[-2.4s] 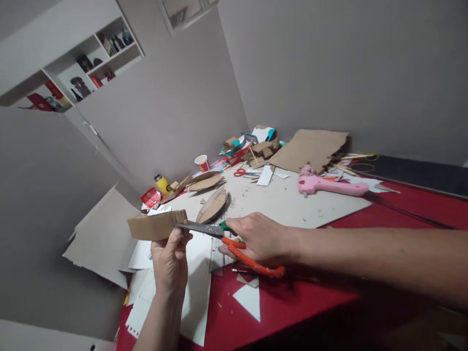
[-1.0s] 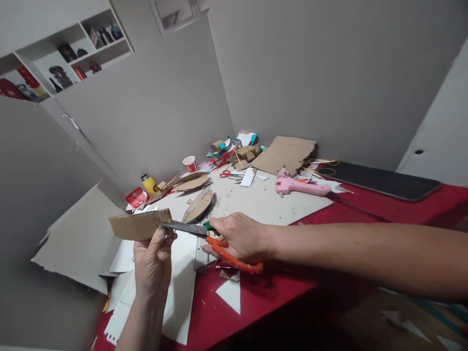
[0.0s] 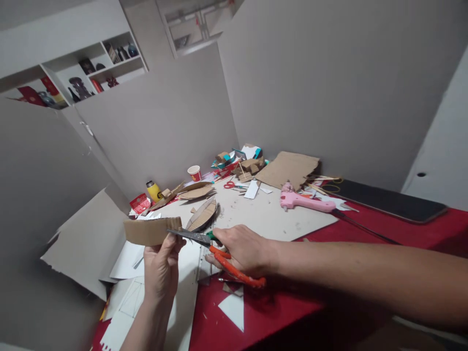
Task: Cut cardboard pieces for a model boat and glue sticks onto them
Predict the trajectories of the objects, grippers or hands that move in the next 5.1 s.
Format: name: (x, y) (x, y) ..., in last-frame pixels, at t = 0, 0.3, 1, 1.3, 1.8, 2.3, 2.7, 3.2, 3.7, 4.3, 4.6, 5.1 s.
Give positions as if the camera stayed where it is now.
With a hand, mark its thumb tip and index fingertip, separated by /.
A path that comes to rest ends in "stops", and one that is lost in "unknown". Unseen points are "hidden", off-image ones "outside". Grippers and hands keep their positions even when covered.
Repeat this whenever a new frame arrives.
creased brown cardboard strip: (152, 231) (152, 232) (137, 224) (151, 226) (156, 228) (159, 229) (179, 231) (180, 226) (167, 227) (150, 226) (148, 226) (148, 216)
large scissors with green and orange handles: (214, 247) (214, 247) (214, 263) (218, 275) (218, 275) (218, 275) (218, 275) (218, 275) (218, 275) (213, 270) stops
left hand: (175, 233)/(167, 225) (175, 234)/(166, 226) (152, 228)/(149, 226) (168, 229)/(166, 224) (179, 235)/(179, 232) (188, 238)/(186, 235) (195, 242)/(196, 233) (201, 248)/(204, 246) (191, 240)/(192, 240) (172, 231)/(171, 223) stops
right hand: (208, 258)/(219, 247) (208, 258)/(219, 247) (224, 274)/(218, 252) (182, 242)/(194, 246) (184, 239)/(190, 241) (195, 239)/(203, 247) (206, 250)/(205, 250) (207, 246)/(207, 250) (194, 238)/(195, 243) (231, 263)/(227, 259) (236, 270)/(227, 259) (238, 278)/(228, 261)

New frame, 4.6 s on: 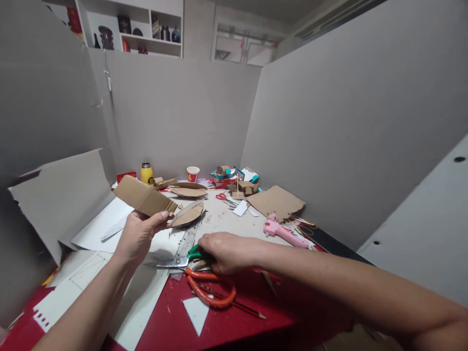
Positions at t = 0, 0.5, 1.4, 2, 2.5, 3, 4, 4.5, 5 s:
creased brown cardboard strip: (145, 198) (148, 188) (140, 188) (144, 190) (145, 190) (147, 191) (150, 191) (150, 192) (144, 195)
large scissors with green and orange handles: (190, 265) (191, 262) (211, 244) (206, 244) (208, 245) (211, 249) (212, 253) (217, 256) (223, 259)
left hand: (170, 212)/(166, 202) (168, 214)/(165, 205) (161, 210)/(158, 201) (161, 206)/(163, 204) (163, 206)/(166, 205) (167, 211)/(169, 207) (166, 212)/(170, 207) (166, 217)/(172, 216) (160, 211)/(160, 209)
right hand: (211, 270)/(205, 258) (212, 277)/(205, 259) (204, 253)/(218, 259) (200, 251)/(217, 260) (206, 251)/(218, 266) (209, 251)/(217, 273) (209, 261)/(220, 274) (211, 268)/(229, 277) (226, 262)/(237, 280)

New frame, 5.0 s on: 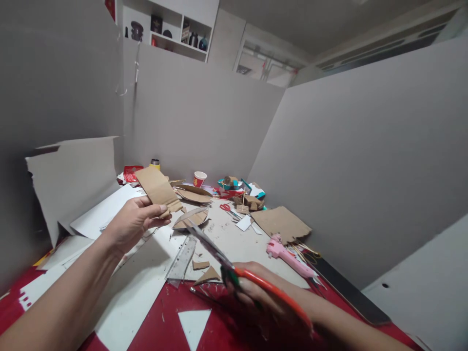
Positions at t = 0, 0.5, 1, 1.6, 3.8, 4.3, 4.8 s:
creased brown cardboard strip: (159, 189) (174, 206) (176, 211) (182, 215) (189, 212) (163, 192) (171, 202)
large scissors with green and orange handles: (235, 273) (241, 242) (237, 238) (244, 243) (251, 238) (229, 222) (226, 223)
left hand: (173, 209)/(172, 206) (178, 221)/(175, 219) (183, 225)/(180, 221) (186, 233)/(189, 230) (193, 230)/(192, 223) (173, 203)/(172, 197) (177, 212)/(176, 214)
right hand: (238, 277)/(244, 298) (242, 253)/(256, 244) (244, 240)/(259, 237) (248, 245)/(265, 239) (261, 239)/(274, 237) (228, 230)/(239, 222) (228, 225)/(243, 219)

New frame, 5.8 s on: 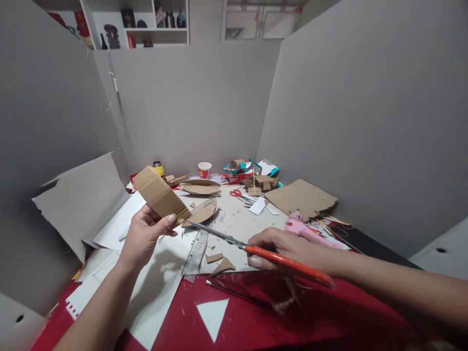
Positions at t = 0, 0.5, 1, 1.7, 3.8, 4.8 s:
large scissors with green and orange handles: (249, 249) (243, 249) (242, 251) (243, 255) (244, 271) (267, 277)
left hand: (177, 217)/(172, 207) (180, 216)/(174, 207) (182, 220)/(177, 212) (184, 221)/(182, 213) (179, 230)/(180, 222) (174, 222)/(180, 217)
right hand: (247, 269)/(271, 266) (242, 267)/(262, 270) (239, 261)/(255, 280) (239, 265)/(260, 281) (239, 280)/(260, 302) (267, 281)/(297, 327)

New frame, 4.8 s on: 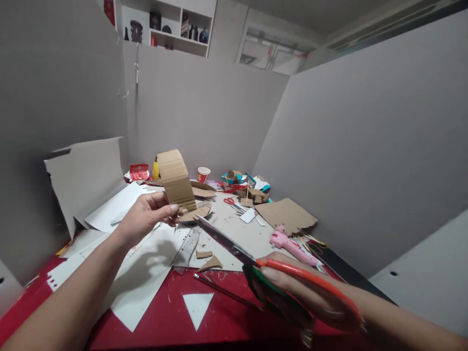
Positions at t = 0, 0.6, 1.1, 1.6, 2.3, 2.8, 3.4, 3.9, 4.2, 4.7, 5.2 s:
creased brown cardboard strip: (176, 180) (181, 186) (185, 188) (187, 196) (184, 202) (185, 204) (189, 205) (192, 204) (194, 209) (185, 196) (183, 187)
large scissors with green and orange handles: (258, 265) (250, 259) (253, 262) (247, 266) (245, 231) (246, 233) (248, 235) (248, 234) (247, 237) (248, 259) (218, 261)
left hand: (180, 207)/(184, 204) (185, 217)/(186, 217) (184, 220)/(183, 224) (184, 224)/(187, 222) (185, 222)/(182, 221) (187, 226)/(184, 224) (190, 230)/(195, 224) (195, 230)/(195, 226) (195, 231)/(196, 227) (189, 218)/(190, 213) (181, 203)/(181, 202)
right hand: (260, 266)/(278, 311) (249, 259)/(273, 300) (257, 256)/(277, 303) (248, 283)/(267, 292) (251, 237)/(265, 233) unknown

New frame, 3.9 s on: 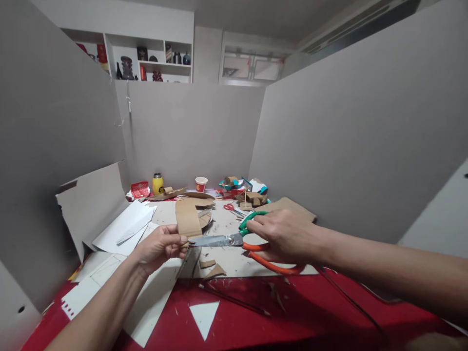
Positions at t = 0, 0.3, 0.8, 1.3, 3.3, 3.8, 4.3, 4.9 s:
creased brown cardboard strip: (188, 217) (190, 222) (181, 211) (179, 203) (198, 192) (193, 198) (204, 196) (202, 200)
large scissors with green and orange handles: (244, 240) (244, 243) (249, 265) (221, 270) (223, 262) stops
left hand: (192, 241)/(193, 237) (192, 243)/(193, 238) (186, 231)/(188, 226) (178, 217)/(179, 216) unknown
right hand: (245, 249)/(259, 239) (246, 253)/(259, 243) (252, 265)/(259, 258) (229, 267)/(226, 257) (209, 206)/(203, 212) (203, 215)/(200, 218) (214, 201)/(213, 206) (215, 203)/(214, 203)

